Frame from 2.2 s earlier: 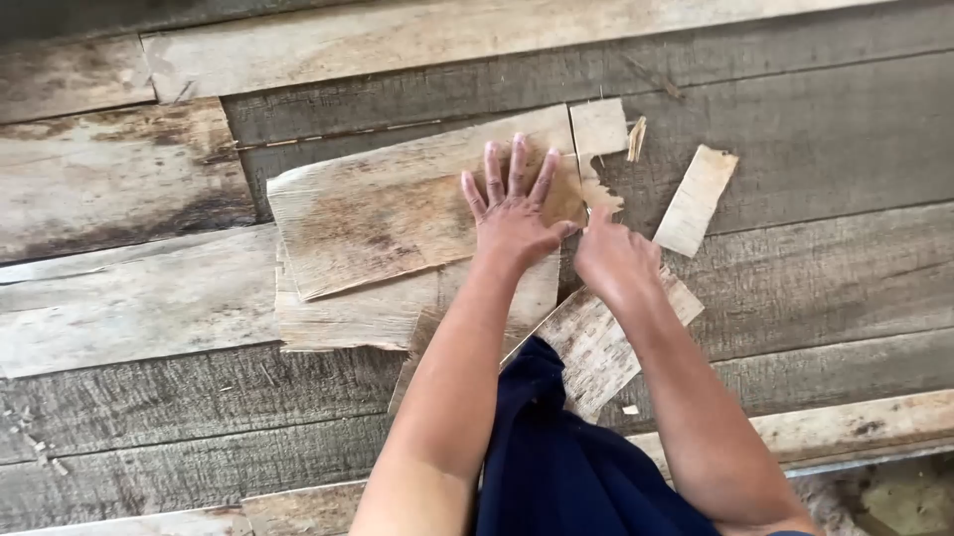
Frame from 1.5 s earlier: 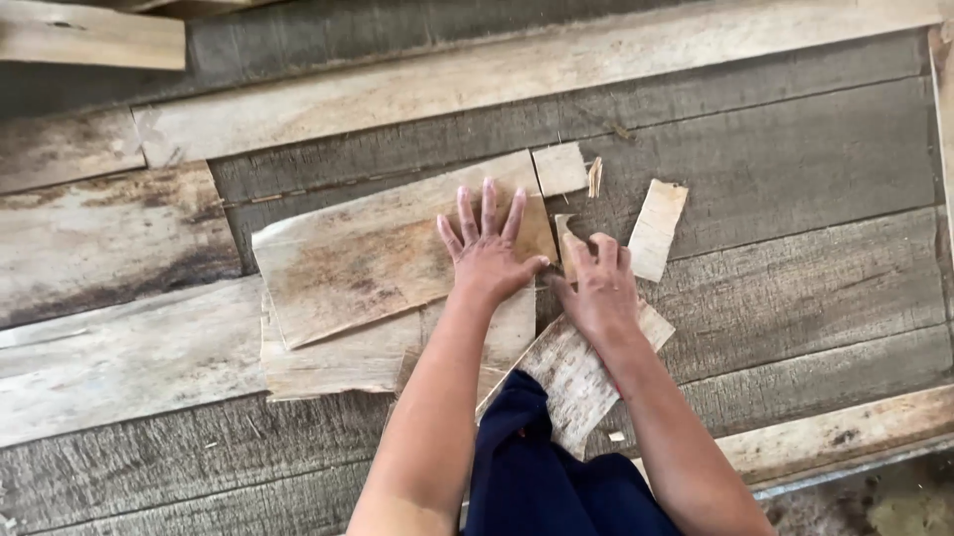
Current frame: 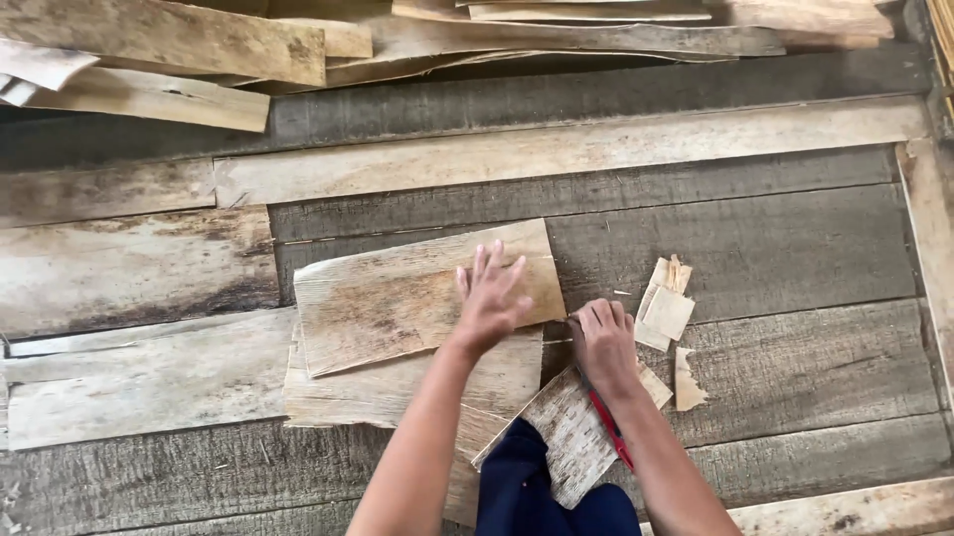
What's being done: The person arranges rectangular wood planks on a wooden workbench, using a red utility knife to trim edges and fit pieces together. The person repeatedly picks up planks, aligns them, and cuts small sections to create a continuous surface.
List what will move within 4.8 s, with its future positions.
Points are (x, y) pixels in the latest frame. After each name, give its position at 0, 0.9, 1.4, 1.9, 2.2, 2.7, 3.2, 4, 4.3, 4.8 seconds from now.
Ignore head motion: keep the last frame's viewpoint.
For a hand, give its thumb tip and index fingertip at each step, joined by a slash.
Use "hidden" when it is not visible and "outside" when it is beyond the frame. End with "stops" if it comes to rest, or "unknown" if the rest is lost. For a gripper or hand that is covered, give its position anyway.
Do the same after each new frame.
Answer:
stained tan wood plank: (426, 295) (446, 278) (429, 228) (441, 239) (372, 178) (421, 211) (416, 233) (396, 247) (397, 254) (401, 242)
left hand: (535, 304)/(527, 260) (321, 333)/(306, 307) (304, 272)/(263, 244) (358, 278)/(379, 267) (361, 255)/(361, 250) (410, 298)/(416, 293) (280, 278)/(273, 259) (198, 253)/(258, 240) (279, 270)/(272, 255) (263, 278)/(263, 249)
right hand: (566, 323)/(573, 318) (585, 294)/(596, 282) (573, 250)/(585, 231) (583, 188)/(611, 163) (444, 381)/(443, 377) (519, 244)/(540, 236) (523, 243)/(570, 235) (538, 230)/(532, 217) (520, 236)/(540, 213) (519, 231)/(527, 198)

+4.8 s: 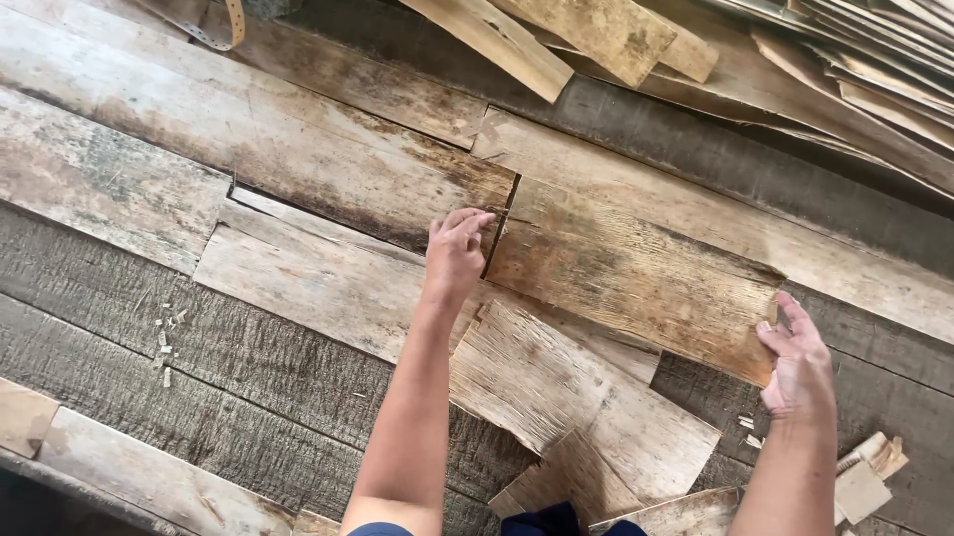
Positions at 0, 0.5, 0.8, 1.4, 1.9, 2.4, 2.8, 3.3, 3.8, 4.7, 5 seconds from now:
left hand: (475, 240)/(490, 214) (526, 235)/(516, 195) (530, 246)/(539, 194) (549, 239)/(537, 195) (553, 241)/(538, 196) (550, 240)/(538, 196) (558, 243)/(539, 194) (559, 246)/(540, 195) (562, 243)/(543, 193) (575, 235)/(553, 182) (578, 236)/(552, 181)
right hand: (759, 331)/(777, 299) (746, 327)/(771, 293) (747, 325)/(774, 293) (738, 328)/(761, 294) (658, 373)/(653, 365) (641, 366)/(652, 361) (646, 377)/(655, 369) (712, 350)/(746, 333) stops

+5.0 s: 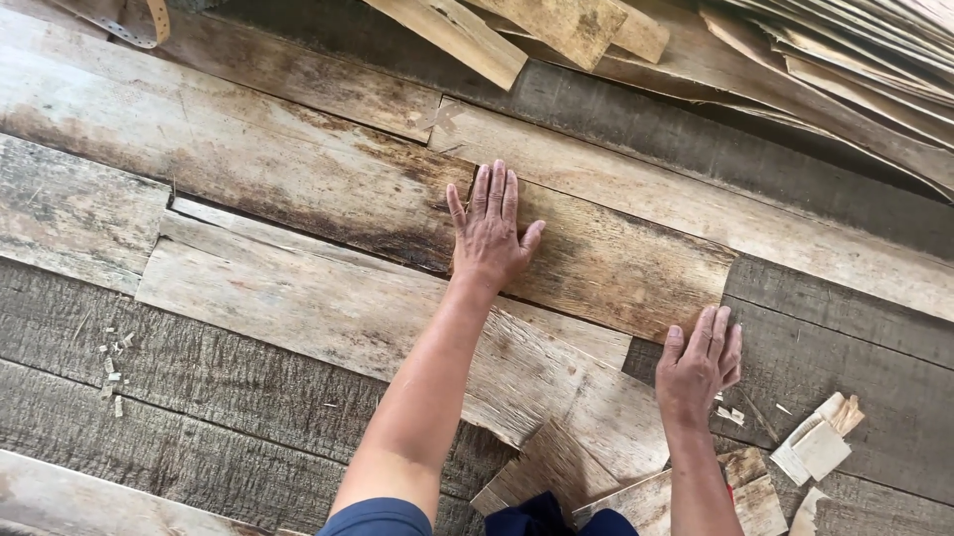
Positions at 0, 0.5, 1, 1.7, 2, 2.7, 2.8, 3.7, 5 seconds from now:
pale plank with ragged end: (555, 393) (555, 393) (555, 393) (555, 393) (547, 383) (589, 373) (608, 369) (749, 332) (866, 369)
narrow rectangular wood offcut: (805, 438) (805, 438) (805, 438) (805, 438) (805, 438) (835, 436) (797, 423) (698, 477) (698, 477)
left hand: (541, 226)/(511, 172) (551, 231)/(542, 192) (599, 277)/(589, 232) (556, 354)/(563, 310) (461, 367)/(434, 320) (388, 408)/(379, 407) (406, 429)/(398, 426) (625, 449)/(608, 443) (865, 422)/(869, 464)
right hand: (676, 330)/(711, 308) (675, 328)/(713, 305) (680, 336)/(719, 313) (624, 492)/(625, 474) (627, 483)/(636, 470) (802, 456)/(830, 442) (811, 434)/(850, 423) (806, 378)/(826, 346) (880, 490)/(883, 481)

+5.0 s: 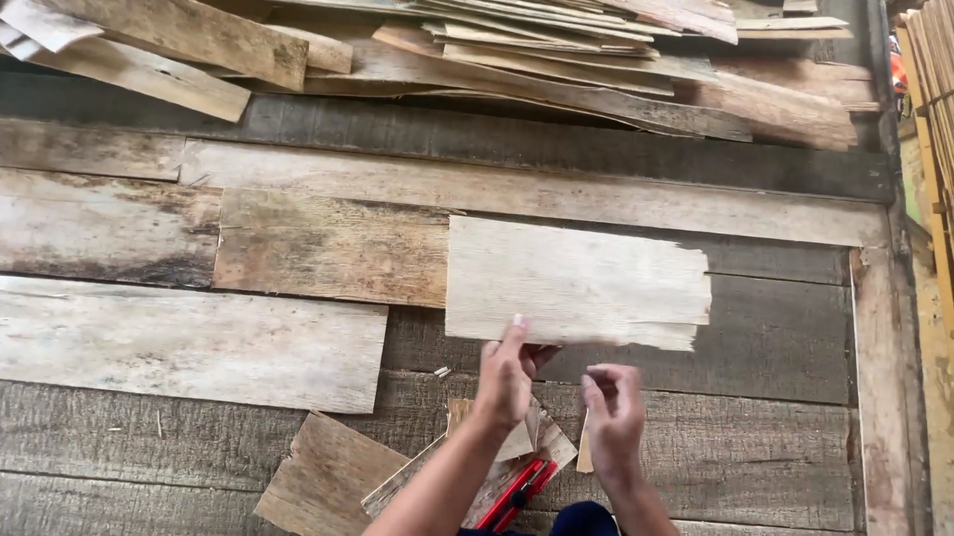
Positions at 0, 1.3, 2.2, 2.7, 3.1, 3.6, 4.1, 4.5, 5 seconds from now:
left hand: (530, 322)/(526, 355) (474, 271)/(471, 234) (474, 268)/(471, 232) (473, 266)/(471, 231) (472, 266)/(470, 230) (474, 266)/(472, 231) (483, 276)/(473, 232) (488, 275)/(471, 232) (510, 304)/(508, 293)
right hand: (587, 384)/(589, 375) (601, 311)/(606, 310) (598, 309)/(593, 340) (607, 250)/(632, 229) (612, 258)/(642, 234) (582, 264)/(607, 235) (579, 269)/(607, 238) stops

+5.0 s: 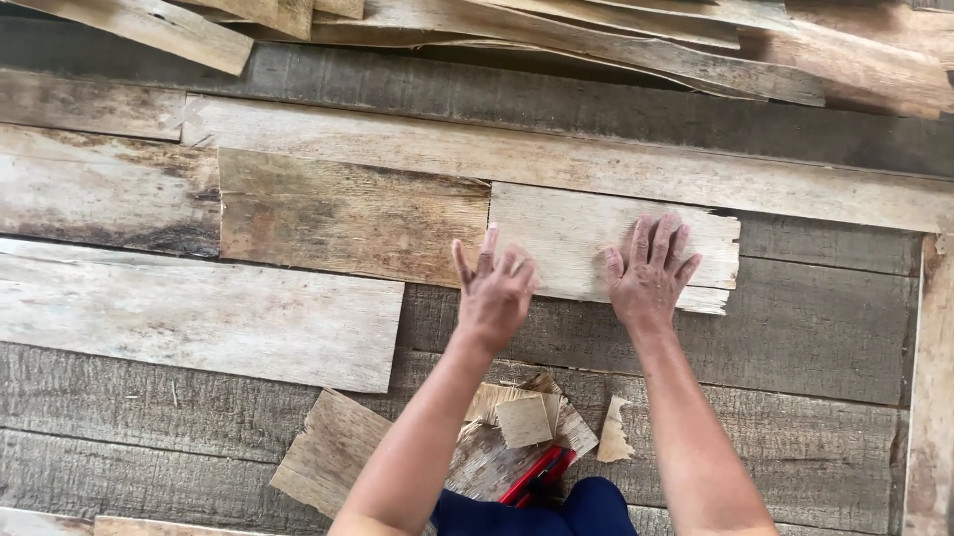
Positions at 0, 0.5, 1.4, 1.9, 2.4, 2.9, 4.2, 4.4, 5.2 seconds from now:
red utility knife: (538, 475) (538, 475) (531, 473) (582, 497) (593, 525) (633, 532) (885, 508) (922, 517) (835, 391)
dark-speckled wood plank: (495, 462) (495, 462) (487, 465) (451, 409) (541, 443) (555, 462) stops
short brown wood plank: (335, 454) (335, 454) (335, 454) (335, 454) (335, 454) (396, 469) (686, 408) (716, 403) (716, 403)
left hand: (536, 285)/(532, 272) (533, 285)/(531, 269) (447, 450)/(434, 436) (392, 482)/(398, 455) (452, 512)/(455, 476) (337, 462)/(292, 423) (600, 433)/(598, 415) (658, 436)/(645, 402) (804, 460)/(797, 391)
right hand: (608, 248)/(644, 216) (612, 246)/(639, 222) (559, 483)/(550, 459) (552, 499)/(558, 492) (555, 516)/(570, 505) outside/(633, 515) (907, 497)/(881, 483) (934, 505)/(926, 495) (831, 405)/(836, 401)

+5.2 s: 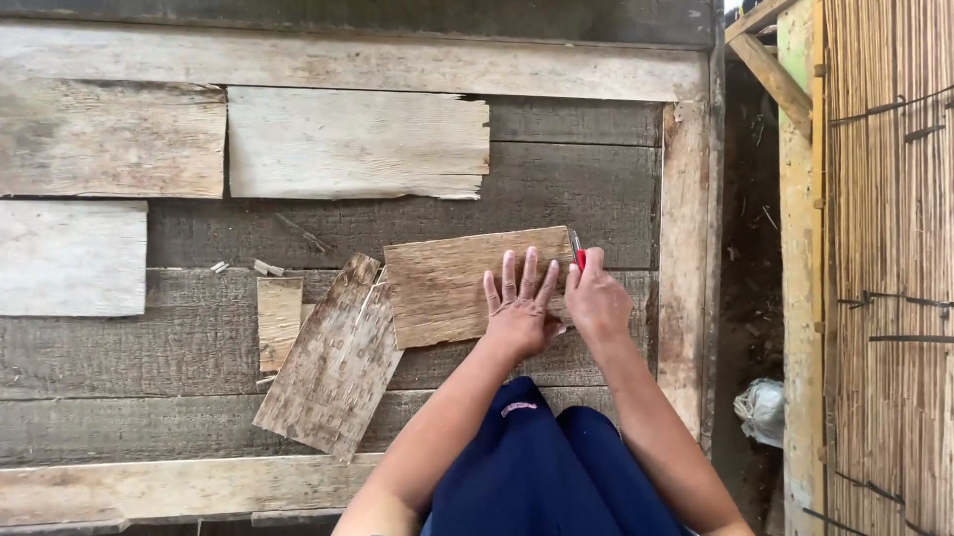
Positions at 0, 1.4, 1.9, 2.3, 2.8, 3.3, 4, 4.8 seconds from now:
red utility knife: (578, 259) (587, 331) (597, 324) (578, 263) (591, 322) (586, 336) (579, 271) (597, 348)
right hand: (572, 271)/(583, 269) (588, 342)/(590, 344) (586, 324)/(594, 323) (571, 266)/(581, 267) (576, 298)/(580, 297) (584, 347)/(585, 350) (570, 276)/(579, 279) (578, 323)/(585, 324)

